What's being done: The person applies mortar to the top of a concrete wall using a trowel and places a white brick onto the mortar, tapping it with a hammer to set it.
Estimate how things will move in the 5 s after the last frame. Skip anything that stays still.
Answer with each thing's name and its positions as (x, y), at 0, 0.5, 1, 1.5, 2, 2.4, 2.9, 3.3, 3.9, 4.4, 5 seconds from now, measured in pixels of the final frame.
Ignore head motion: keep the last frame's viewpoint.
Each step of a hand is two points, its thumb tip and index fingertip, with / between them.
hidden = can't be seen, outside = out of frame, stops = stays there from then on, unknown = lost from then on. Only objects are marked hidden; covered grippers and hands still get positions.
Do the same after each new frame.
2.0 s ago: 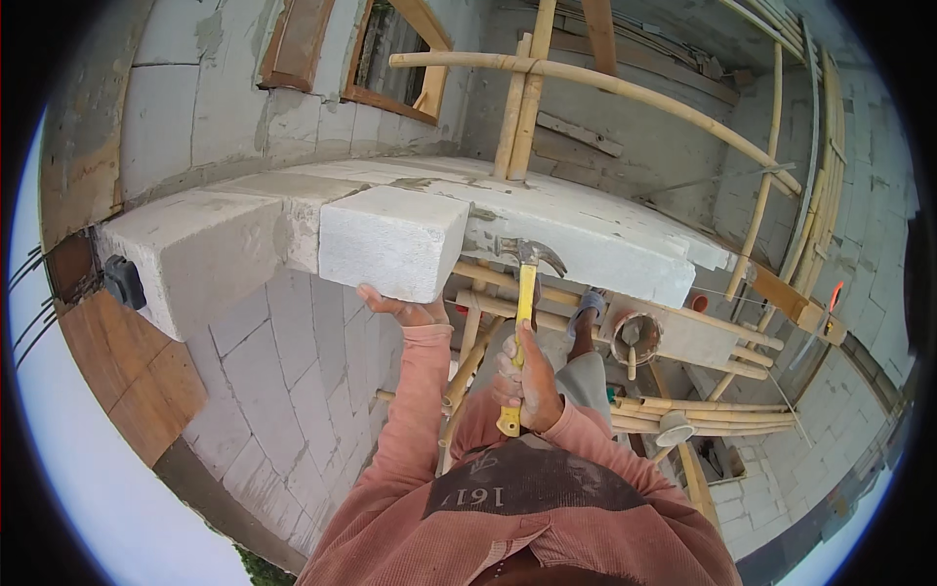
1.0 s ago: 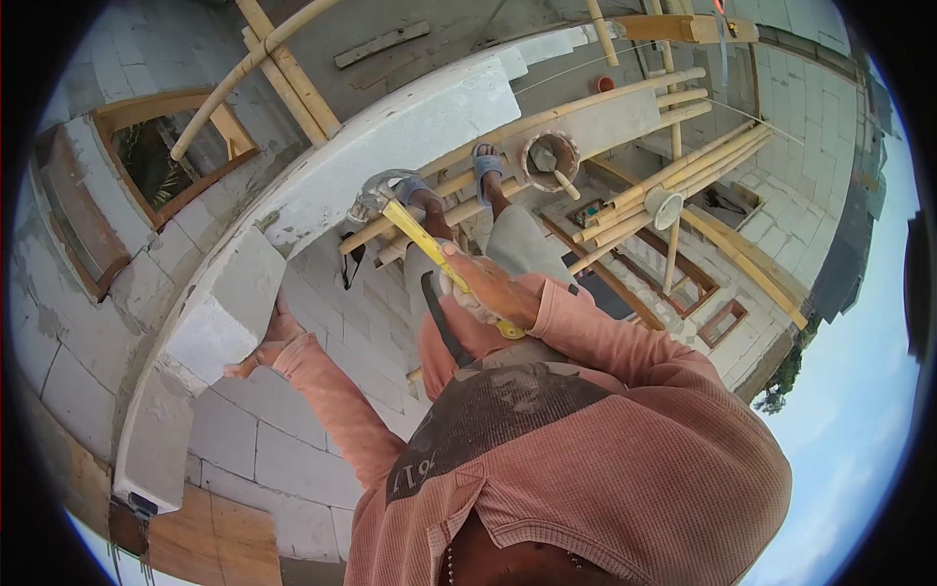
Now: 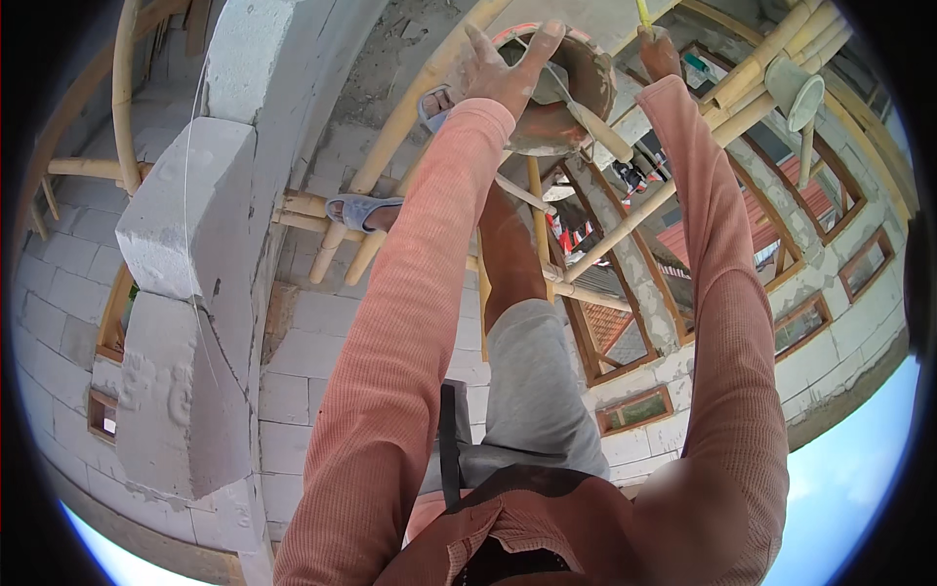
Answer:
orange mortar bucket: (548, 88) (560, 90) (470, 189) (400, 214) (391, 268) (383, 268) (382, 271) (378, 276) (380, 273) (371, 285) (353, 301)
wooden-handled trowel: (571, 105) (571, 105) (558, 178) (496, 221) (349, 68) (424, 95) (350, 95) (327, 121) (306, 102) (390, 261) (242, 302)
left hand: (565, 42)/(459, 36) (519, 115)/(501, 96) (451, 252)/(427, 212) (385, 281)/(378, 255) (389, 328)/(378, 308) (384, 330)/(375, 312) (379, 334)/(376, 316) (380, 339)/(374, 321) (381, 337)/(379, 322) (376, 346)/(374, 330) (364, 351)/(367, 336)
right hand: (636, 26)/(646, 32) (628, 105)/(631, 100) (640, 245)/(660, 195) (571, 280)/(555, 280) (380, 101)/(382, 70) (478, 127)/(473, 105) (369, 177)/(378, 131) (357, 193)/(370, 141) (341, 162)/(328, 121) (478, 339)/(443, 323) (301, 399)/(298, 333)

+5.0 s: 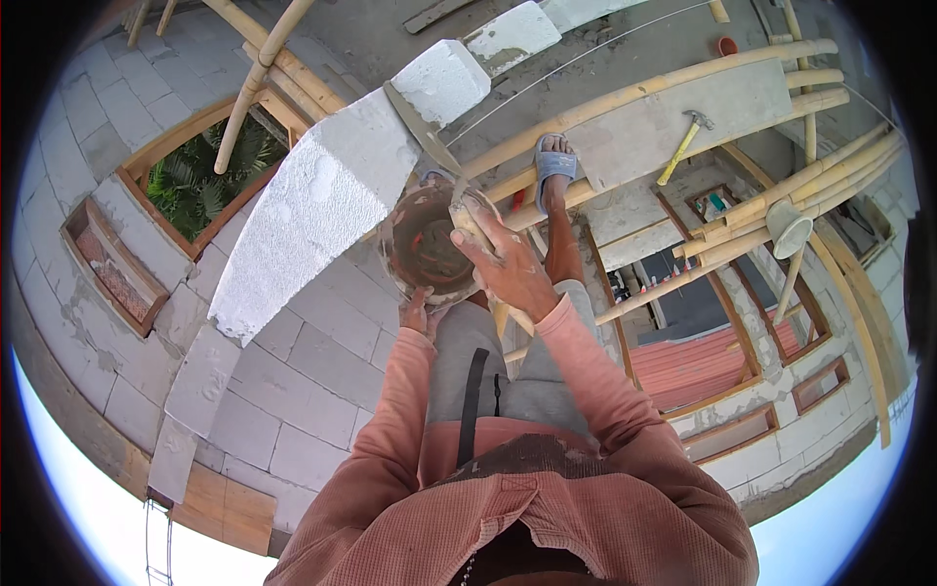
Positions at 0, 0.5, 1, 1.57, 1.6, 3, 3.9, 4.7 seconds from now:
orange mortar bucket: (433, 243) (446, 229) (454, 239) (442, 254) (435, 257) (437, 344) (449, 351) (432, 335)
wooden-handled trowel: (444, 158) (442, 170) (609, 197) (565, 58) (574, 63) (227, 205) (184, 315) (147, 402)
left hand: (425, 286)/(425, 280) (428, 283)/(431, 278) (434, 284)/(434, 283) (434, 308)/(440, 306) (430, 311)/(437, 307) (448, 382)/(456, 375) (461, 390)/(468, 381) (453, 370)/(461, 361)
right hand: (461, 241)/(471, 202) (456, 262)/(464, 215) (622, 248)/(613, 230) (563, 91)/(571, 76) (574, 100)/(580, 85) (188, 247)/(222, 171) (175, 322)/(199, 287) (148, 409)/(143, 379)

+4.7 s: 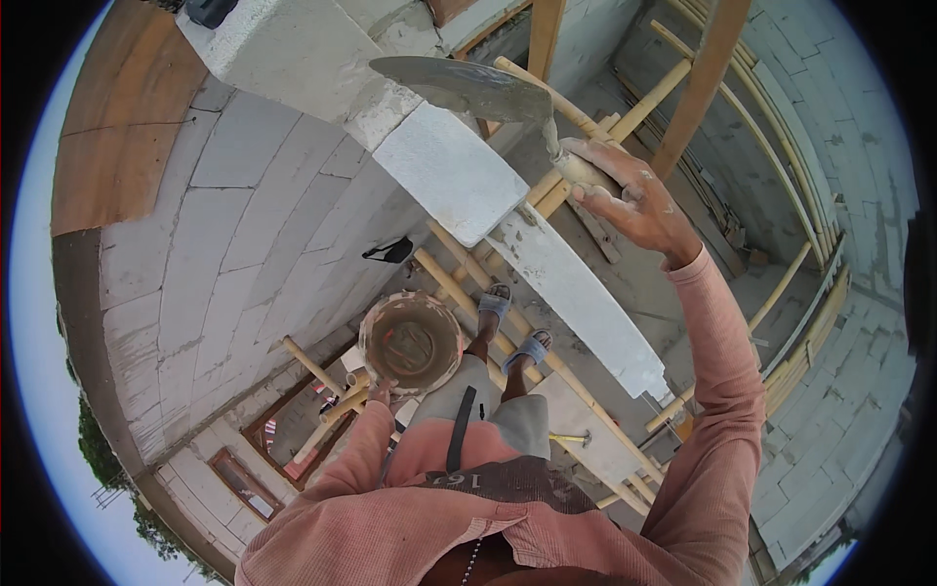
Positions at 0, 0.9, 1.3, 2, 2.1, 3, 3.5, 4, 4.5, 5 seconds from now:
orange mortar bucket: (410, 344) (417, 400) (424, 382) (440, 415) (440, 421) (404, 450) (416, 437) (455, 438) (426, 409) (430, 372)
wooden-handled trowel: (509, 105) (499, 86) (562, 187) (452, 233) (465, 278) (437, 272) (440, 271) (510, 317) (496, 355) (440, 399)
left hand: (393, 376)/(393, 375) (416, 429)/(420, 425) (427, 415)/(433, 412) (447, 443)/(453, 442) (446, 449)/(450, 447) (411, 482)/(415, 478) (417, 468)/(424, 464) (463, 468)/(463, 462) (437, 444)/(438, 437) (422, 428)/(402, 402)
right hand: (575, 193)/(562, 149) (583, 135)/(550, 95) (645, 258)/(624, 210) (446, 270)/(460, 239) (457, 299)/(474, 268) (413, 263)/(418, 263) (432, 251)/(438, 248) (494, 317)/(503, 310) (534, 405)/(540, 379) (491, 411)/(489, 395)

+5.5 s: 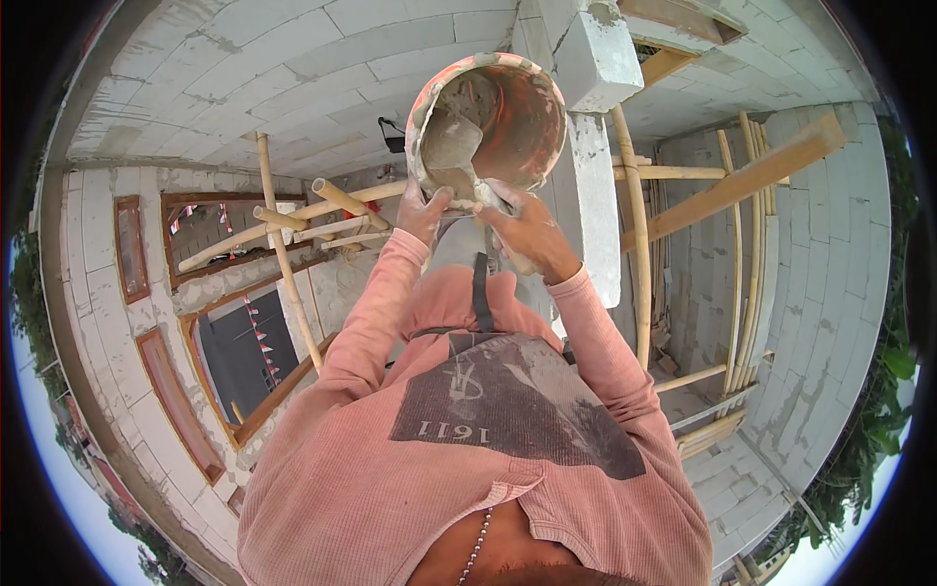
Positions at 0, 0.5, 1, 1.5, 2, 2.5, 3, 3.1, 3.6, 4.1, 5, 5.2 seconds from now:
orange mortar bucket: (486, 129) (415, 123) (388, 157) (414, 131) (394, 153) (422, 114) (472, 92) (485, 97) (510, 115) (511, 127) (466, 26) (449, 22)
wooden-handled trowel: (461, 158) (512, 94) (572, 46) (572, 23) (549, 65) (590, 49) (522, 104) (527, 94) (540, 111) (494, 136) (685, 193) (658, 175)
left hand: (448, 187)/(435, 158) (404, 166)/(391, 162) (378, 193)/(366, 192) (394, 165)/(384, 161) (377, 188)/(367, 187) (394, 144)/(383, 133) (424, 118)/(419, 98) (432, 117)/(431, 93) (441, 134)/(443, 105) (432, 156)/(432, 132) (422, 33)/(416, 34) (412, 23)/(410, 26)
right hand: (479, 211)/(486, 189) (513, 115)/(508, 122) (577, 53)/(572, 57) (583, 35)/(576, 39) (541, 77)/(535, 84) (571, 84)/(573, 91) (556, 159)/(568, 133) (556, 149)/(561, 120) (571, 171)/(569, 140) (525, 188)/(524, 161) (665, 218)/(668, 218) (652, 209)/(658, 205)

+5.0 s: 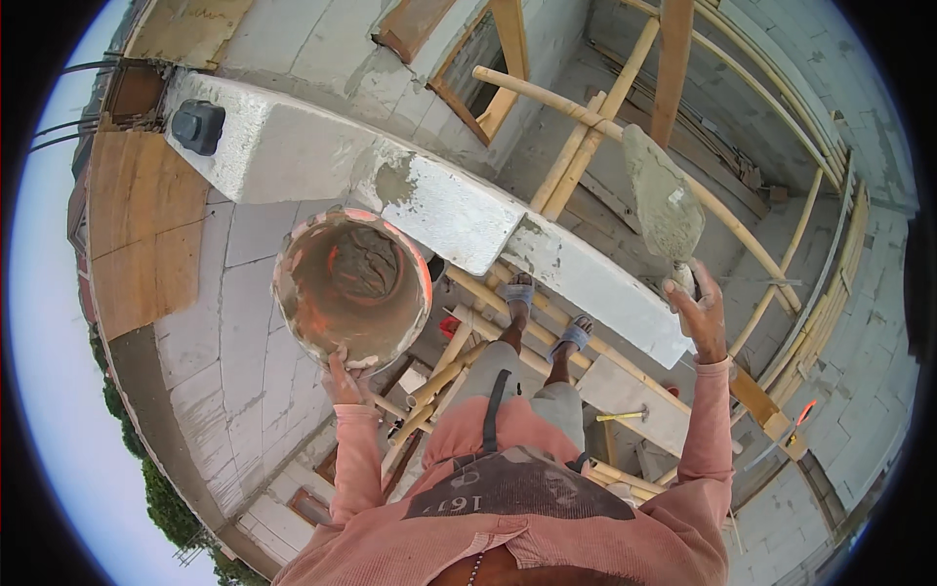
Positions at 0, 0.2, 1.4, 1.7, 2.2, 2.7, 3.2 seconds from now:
orange mortar bucket: (353, 289) (340, 300) (322, 318) (327, 310) (335, 305) (403, 334) (492, 374)
wooden-handled trowel: (668, 217) (627, 204) (510, 167) (498, 170) (507, 179) (487, 148) (601, 392)
left hand: (340, 350)/(339, 341) (326, 357)/(329, 345) (309, 366)/(316, 359) (312, 364)/(320, 354) (316, 366)/(321, 355) (381, 392)/(376, 377) (480, 428)/(461, 413)
right hand: (667, 286)/(672, 263) (651, 264)/(654, 238) (573, 197)/(556, 171) (569, 193)/(552, 164) (595, 190)/(570, 161) (575, 166)/(555, 128) (652, 430)/(646, 398)

